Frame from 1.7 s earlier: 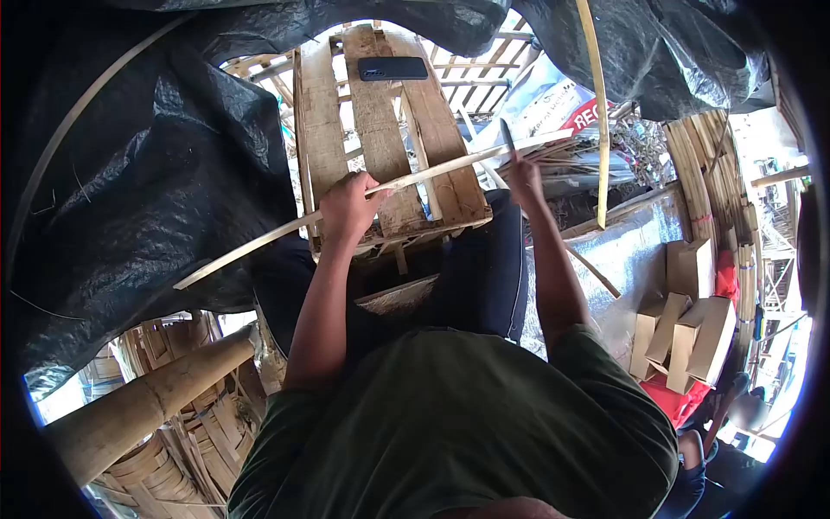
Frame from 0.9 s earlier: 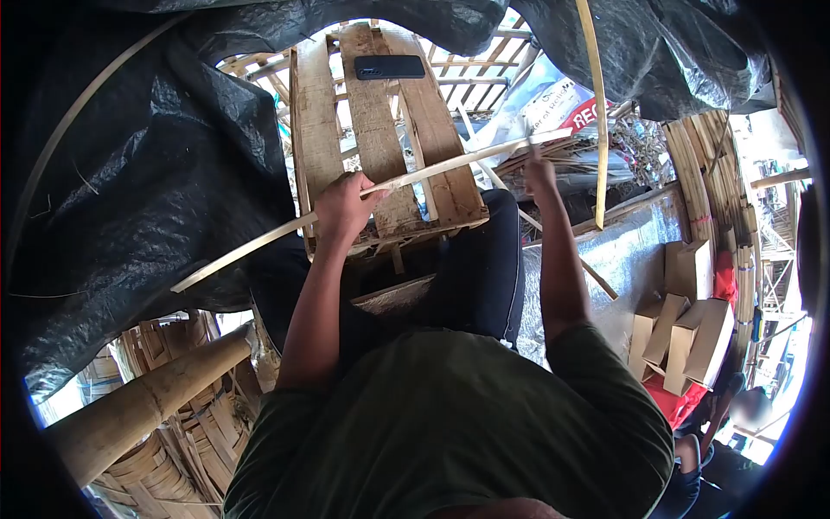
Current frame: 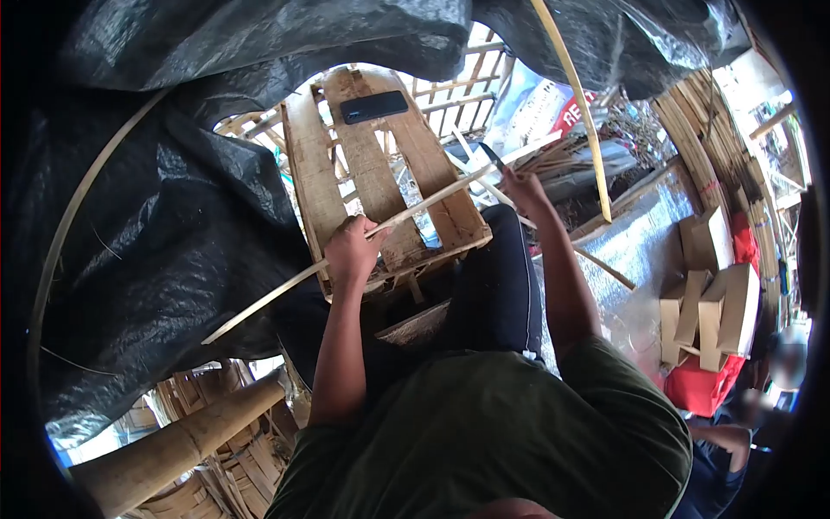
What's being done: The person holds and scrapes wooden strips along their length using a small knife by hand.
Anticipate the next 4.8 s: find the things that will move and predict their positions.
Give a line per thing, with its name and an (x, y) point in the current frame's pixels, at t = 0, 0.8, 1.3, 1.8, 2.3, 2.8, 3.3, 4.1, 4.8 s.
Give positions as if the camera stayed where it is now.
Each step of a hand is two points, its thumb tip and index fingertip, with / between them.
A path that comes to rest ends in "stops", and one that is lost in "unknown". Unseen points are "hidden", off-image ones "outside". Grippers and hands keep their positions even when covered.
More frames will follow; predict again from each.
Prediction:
long pale bamboo strip: (386, 224) (390, 225) (391, 225) (396, 223) (372, 234) (374, 229) (372, 227) (378, 221) (386, 208)
small knife: (497, 161) (501, 179) (506, 182) (529, 164) (549, 153) (558, 145) (539, 144) (502, 155) (525, 137)
left hand: (391, 231)/(372, 230) (391, 229)/(371, 228) (391, 229)/(372, 230) (391, 229)/(371, 232) (386, 231)/(368, 233) (386, 226)/(368, 228) (384, 227)/(368, 230) (383, 221)/(372, 218) (397, 209)/(379, 207)
right hand: (506, 165)/(510, 190) (503, 180)/(500, 204) (509, 187)/(516, 210) (527, 166)/(517, 179) (546, 155)/(534, 163) (549, 152)/(539, 158) (517, 151)/(512, 161) (507, 160)/(496, 178) (523, 142)/(519, 151)

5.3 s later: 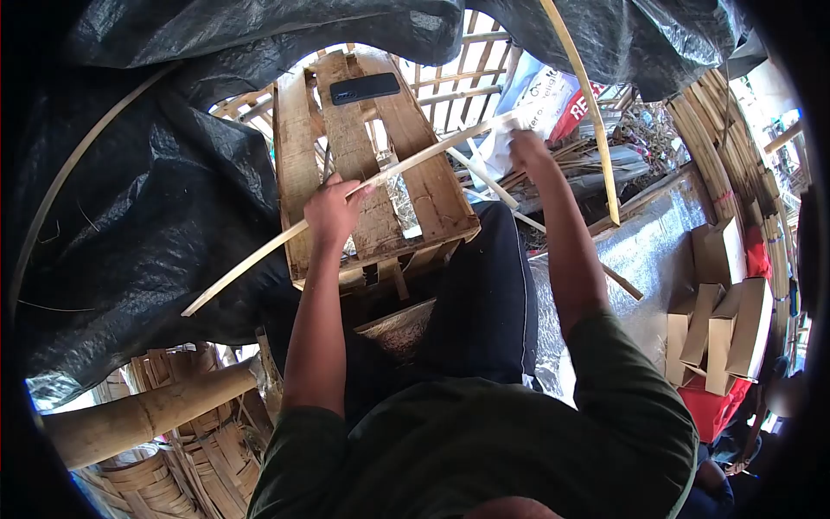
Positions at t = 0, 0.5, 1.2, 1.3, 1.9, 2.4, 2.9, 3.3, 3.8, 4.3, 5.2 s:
small knife: (514, 127) (490, 128) (481, 139) (488, 133) (511, 115) (517, 120) (528, 114) (484, 125) (478, 122) stops
right hand: (515, 122)/(514, 140) (495, 129)/(500, 147) (504, 117)/(502, 137) (485, 130)/(492, 145) (495, 122)/(494, 142) (513, 119)/(500, 137) (527, 114)/(514, 131) (506, 128)/(503, 141) (483, 136)/(485, 149) (488, 138)/(490, 147) (480, 131)/(483, 147)

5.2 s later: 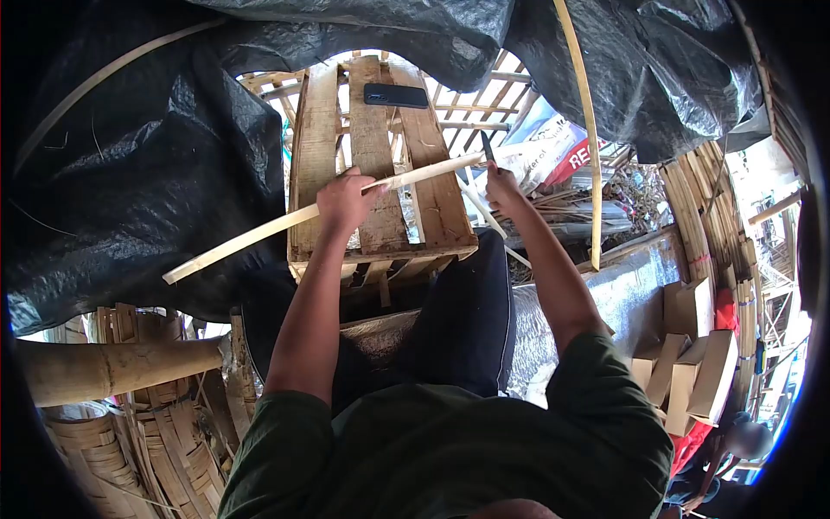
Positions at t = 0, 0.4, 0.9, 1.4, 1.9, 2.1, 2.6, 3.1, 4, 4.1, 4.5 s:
right hand: (490, 161)/(489, 175) (489, 158)/(486, 180) (486, 158)/(486, 180) (492, 150)/(488, 166) (486, 152)/(483, 168) (486, 152)/(483, 171) (492, 152)/(496, 170) (498, 147)/(504, 165) (486, 157)/(485, 167) (501, 154)/(496, 160) (500, 154)/(499, 163)

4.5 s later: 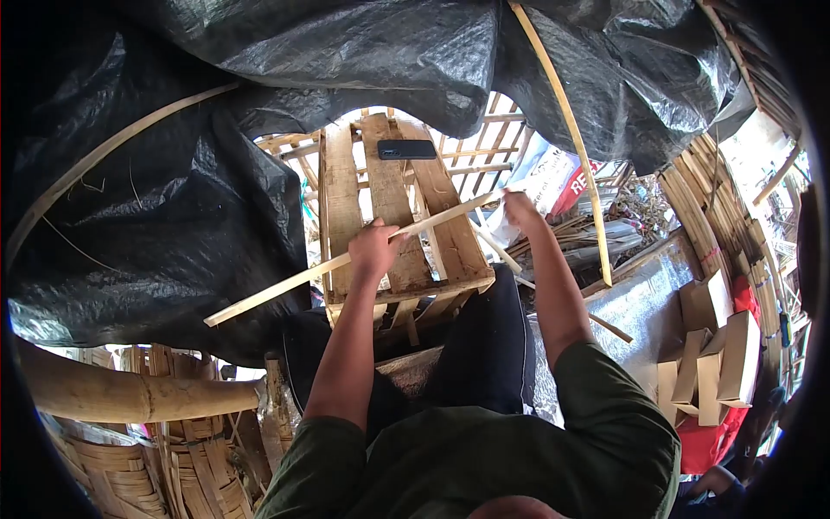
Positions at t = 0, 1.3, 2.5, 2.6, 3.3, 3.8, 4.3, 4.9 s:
long pale bamboo strip: (386, 237) (380, 242) (405, 231) (404, 232) (386, 241) (383, 252) (385, 257) (406, 249)
small knife: (507, 192) (522, 193) (508, 180) (491, 188) (495, 190) (507, 202) (516, 207) (500, 209)
left hand: (408, 236)/(396, 230) (406, 237)/(395, 235) (412, 234)/(398, 230) (411, 234)/(398, 231) (410, 236)/(397, 233) (398, 251)/(382, 247) (402, 261)/(393, 251) (441, 244)/(430, 240)
right hand: (504, 192)/(504, 201) (513, 200)/(510, 209) (509, 188)/(510, 207) (502, 193)/(503, 210) (498, 197)/(491, 211) (502, 206)/(498, 225) (498, 211)/(505, 228) (512, 222)/(506, 226)

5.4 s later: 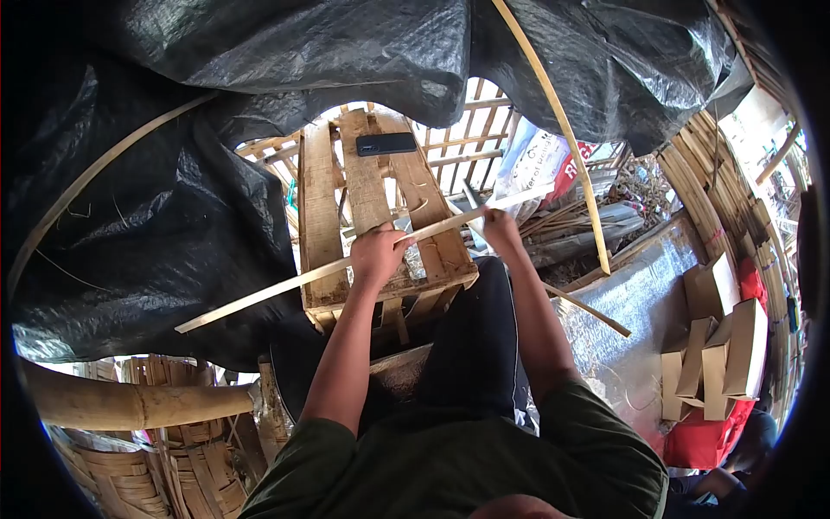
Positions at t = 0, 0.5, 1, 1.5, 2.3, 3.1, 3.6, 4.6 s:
long pale bamboo strip: (379, 250) (366, 253) (361, 255) (360, 256) (356, 249) (358, 230) stops
small knife: (475, 201) (484, 208) (496, 196) (488, 200) (480, 190) (496, 178) (484, 180) (493, 181)
left hand: (416, 241)/(404, 237) (415, 238)/(403, 235) (413, 240)/(401, 238) (414, 242)/(403, 239) (408, 233)/(401, 230) (405, 210)/(399, 210) stops
right hand: (489, 206)/(488, 218) (490, 208)/(491, 217) (492, 205)/(492, 219) (489, 208)/(494, 219) (476, 198)/(481, 219) (487, 188)/(489, 208) (478, 193)/(480, 211) (489, 181)/(494, 197)

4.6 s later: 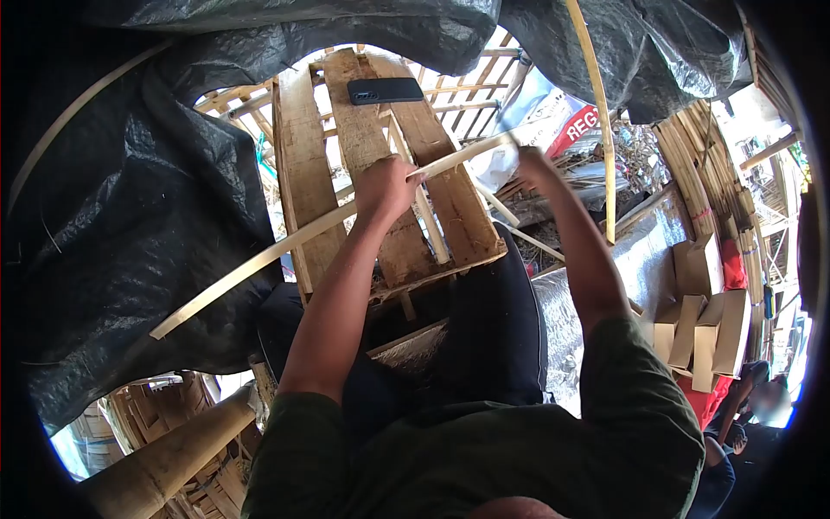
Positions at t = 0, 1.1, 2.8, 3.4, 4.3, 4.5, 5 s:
small knife: (516, 143) (486, 133) (506, 138) (487, 141) (484, 137) (477, 147) (499, 143)
right hand: (513, 142)/(515, 160) (496, 137)/(501, 161) (516, 153)/(520, 163) (506, 149)/(508, 163) (501, 144)/(503, 160) (493, 155)/(497, 170) (488, 147)/(492, 160)

